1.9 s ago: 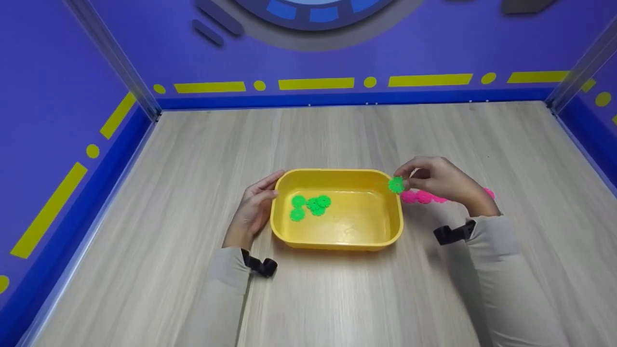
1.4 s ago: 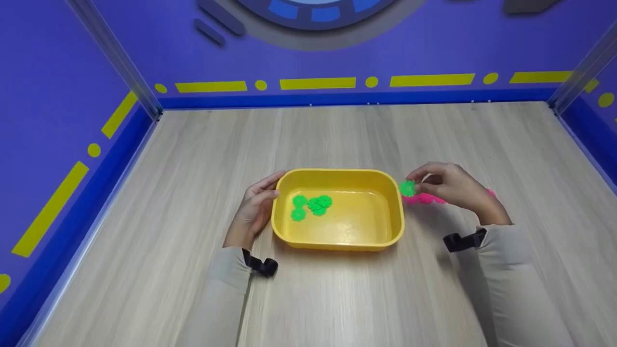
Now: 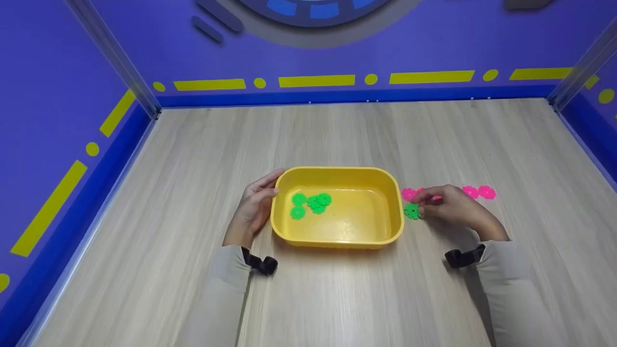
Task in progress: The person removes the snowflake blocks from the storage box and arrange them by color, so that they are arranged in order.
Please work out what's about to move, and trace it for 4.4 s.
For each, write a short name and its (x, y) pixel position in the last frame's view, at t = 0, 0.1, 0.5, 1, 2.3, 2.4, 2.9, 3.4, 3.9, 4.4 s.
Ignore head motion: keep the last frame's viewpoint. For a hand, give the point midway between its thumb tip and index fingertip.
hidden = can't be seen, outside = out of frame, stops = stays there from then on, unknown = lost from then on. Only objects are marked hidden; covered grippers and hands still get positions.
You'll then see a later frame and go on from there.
right hand: (420, 213) (420, 212) (420, 211) (420, 210) (421, 210) (422, 209) (421, 209) (419, 210) (417, 204) (413, 187)

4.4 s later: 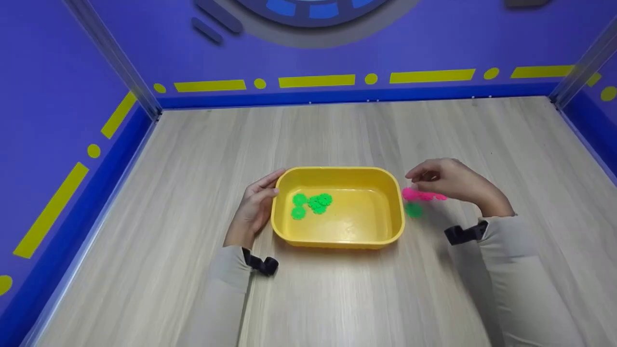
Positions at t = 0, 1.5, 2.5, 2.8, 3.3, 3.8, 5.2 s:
green snowflake block: (325, 200) (325, 200) (325, 200) (325, 200) (324, 201) (328, 206) (335, 208)
right hand: (414, 187) (345, 180) (326, 195) (326, 199) (329, 202) (332, 208) (340, 209)

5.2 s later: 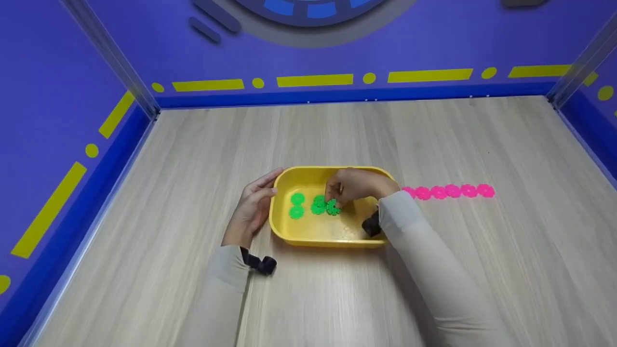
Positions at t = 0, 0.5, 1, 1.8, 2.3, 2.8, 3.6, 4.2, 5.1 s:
green snowflake block: (333, 207) (336, 203) (343, 196) (364, 186) (377, 183) (387, 180) (402, 184) (412, 190) (425, 204)
right hand: (338, 208) (341, 203) (349, 195) (369, 186) (382, 182) (392, 180) (407, 183) (418, 189) (431, 200)

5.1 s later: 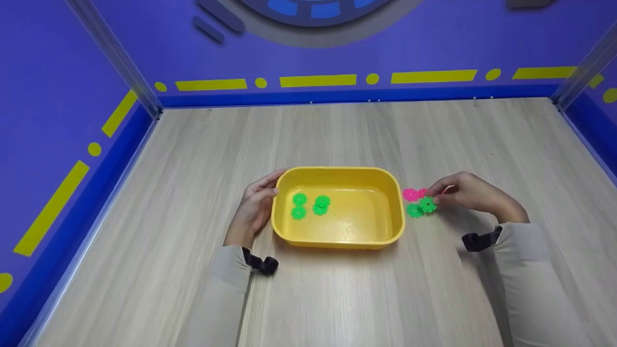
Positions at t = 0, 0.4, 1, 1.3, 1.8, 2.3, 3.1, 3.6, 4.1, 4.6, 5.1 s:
right hand: (434, 202) (435, 205) (439, 207) (439, 207) (438, 208) (436, 208) (436, 206) (431, 196) (418, 186) (400, 182) (375, 178)

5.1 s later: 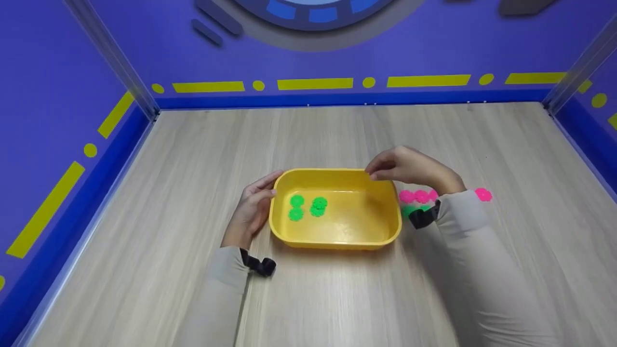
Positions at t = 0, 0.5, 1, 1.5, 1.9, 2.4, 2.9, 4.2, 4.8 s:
green snowflake block: (319, 203) (319, 203) (319, 203) (319, 203) (319, 204) (319, 207) (320, 207) (328, 208) (335, 205)
right hand: (372, 180) (352, 183) (334, 192) (324, 200) (322, 204) (326, 208) (327, 211) (332, 206) (339, 203)

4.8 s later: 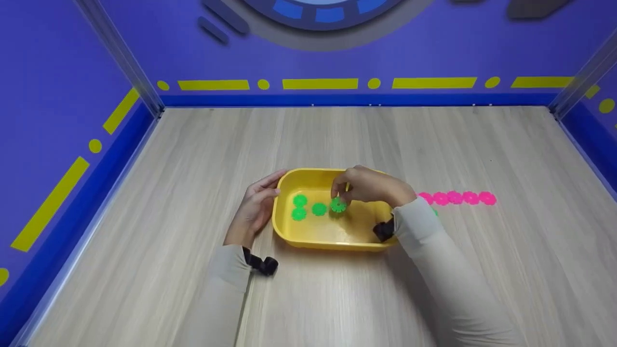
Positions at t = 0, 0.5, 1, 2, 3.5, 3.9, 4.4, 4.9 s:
green snowflake block: (338, 205) (350, 199) (364, 196) (390, 194) (427, 197) (436, 202) (444, 207) (446, 210)
right hand: (342, 203) (353, 199) (367, 197) (394, 193) (433, 197) (442, 201) (449, 206) (450, 209)

